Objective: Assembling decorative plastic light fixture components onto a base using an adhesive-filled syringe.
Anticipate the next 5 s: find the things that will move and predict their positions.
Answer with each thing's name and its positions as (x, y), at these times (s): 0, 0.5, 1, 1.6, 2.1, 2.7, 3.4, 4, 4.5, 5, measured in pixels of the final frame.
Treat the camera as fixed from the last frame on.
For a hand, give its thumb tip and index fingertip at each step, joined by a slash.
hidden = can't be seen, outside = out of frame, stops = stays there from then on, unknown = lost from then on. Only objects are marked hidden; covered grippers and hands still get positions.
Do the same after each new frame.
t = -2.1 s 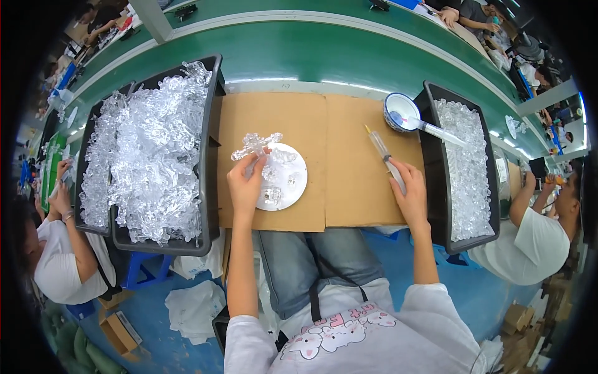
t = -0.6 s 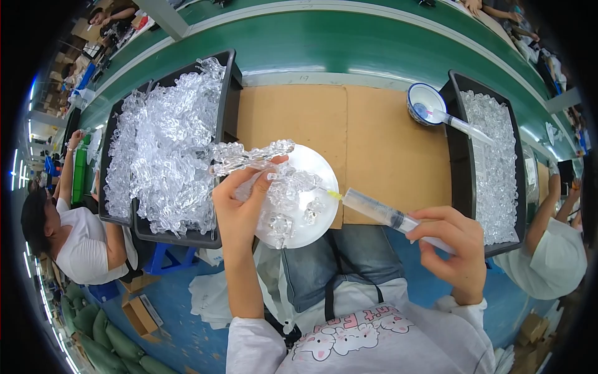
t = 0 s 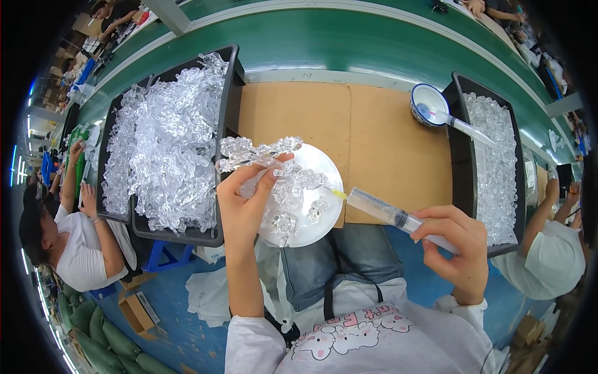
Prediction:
white round base with clear cross ornament: (295, 191) (291, 190) (285, 186) (285, 180) (277, 179) (274, 181) (283, 162) (280, 160) (280, 160) (287, 155)
syringe with yellow tip: (392, 215) (388, 215) (384, 225) (383, 219) (378, 222) (397, 212) (383, 159) (383, 159) (387, 163) (391, 164)
left hand: (275, 172)/(274, 166) (273, 169)/(274, 159) (260, 171)/(260, 150) (260, 167)/(257, 150) (248, 173)/(241, 155) (243, 174)/(236, 156) (268, 151)/(262, 140) (272, 195)/(252, 177) (266, 175)/(264, 163) (266, 154)/(272, 138)
right hand: (434, 243)/(423, 235) (431, 242)/(421, 234) (424, 249)/(413, 241) (424, 249)/(413, 241) (426, 258)/(412, 249) (431, 255)/(424, 242) (400, 188)/(399, 176) (402, 187)/(400, 176) (404, 191)/(401, 180) (408, 192)/(404, 180)

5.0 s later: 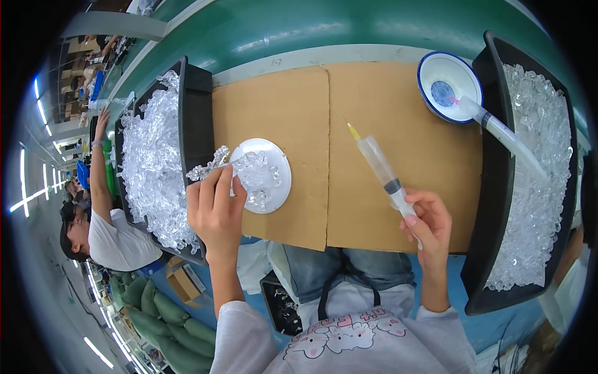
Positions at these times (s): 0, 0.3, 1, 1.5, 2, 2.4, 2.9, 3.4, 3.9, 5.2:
white round base with clear cross ornament: (257, 175) (257, 175) (264, 176) (275, 171) (279, 161) (283, 157) (292, 150) (282, 156) (293, 160) (283, 172)
syringe with yellow tip: (388, 179) (383, 178) (390, 160) (400, 205) stops
left hand: (231, 180)/(228, 167) (243, 179)/(243, 160) (248, 170)/(254, 156) (252, 170)/(241, 155) (253, 199)/(240, 186) (254, 196)/(242, 181) unknown
right hand: (409, 216)/(408, 198) (406, 216)/(405, 197) (408, 192)/(403, 173) (274, 151)/(264, 132) (272, 127)/(286, 122) (272, 125)/(284, 118) (285, 140)/(278, 122) (290, 141)/(279, 125) (287, 151)/(279, 133) (226, 14)/(235, 1)

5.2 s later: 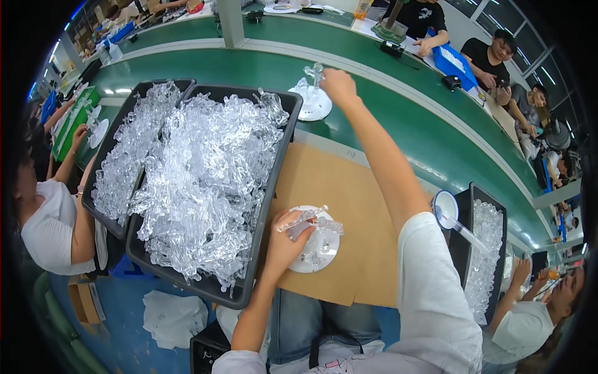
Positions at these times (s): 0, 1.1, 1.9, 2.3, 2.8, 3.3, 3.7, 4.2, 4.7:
white round base with clear cross ornament: (312, 237) (313, 242) (324, 250) (323, 253) (322, 258) (320, 256) (317, 258) (314, 258) (331, 250)
syringe with yellow tip: (408, 269) (408, 269) (408, 269) (408, 269) (408, 269) (408, 269) (407, 257) (406, 243) (417, 274)
white round base with clear cross ornament: (311, 98) (344, 185) stops
left hand: (311, 229)/(311, 219) (316, 223)/(312, 207) (305, 252)/(306, 234) (303, 253)/(304, 236) (312, 246)/(310, 230) (308, 246)/(311, 230) (307, 245)/(310, 234) (304, 241)/(298, 235) (321, 232)/(319, 223)
right hand: (316, 83)/(326, 77) (328, 230)/(327, 211) (342, 238)/(346, 233) (343, 246)/(343, 234) (331, 250)/(333, 237) (332, 251)/(332, 237) (350, 261)/(349, 239) (409, 265)/(414, 245) (428, 299)/(428, 289)

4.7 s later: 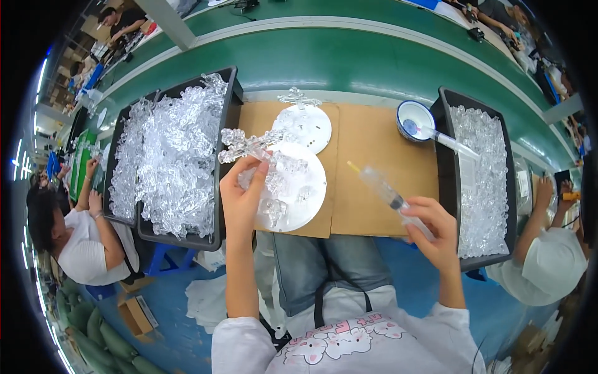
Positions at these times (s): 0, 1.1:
white round base with clear cross ornament: (283, 182) (292, 204)
syringe with yellow tip: (389, 194) (381, 223)
left hand: (266, 166)/(266, 160) (274, 185)/(274, 179)
right hand: (413, 224)/(406, 210) (426, 251)/(417, 248)

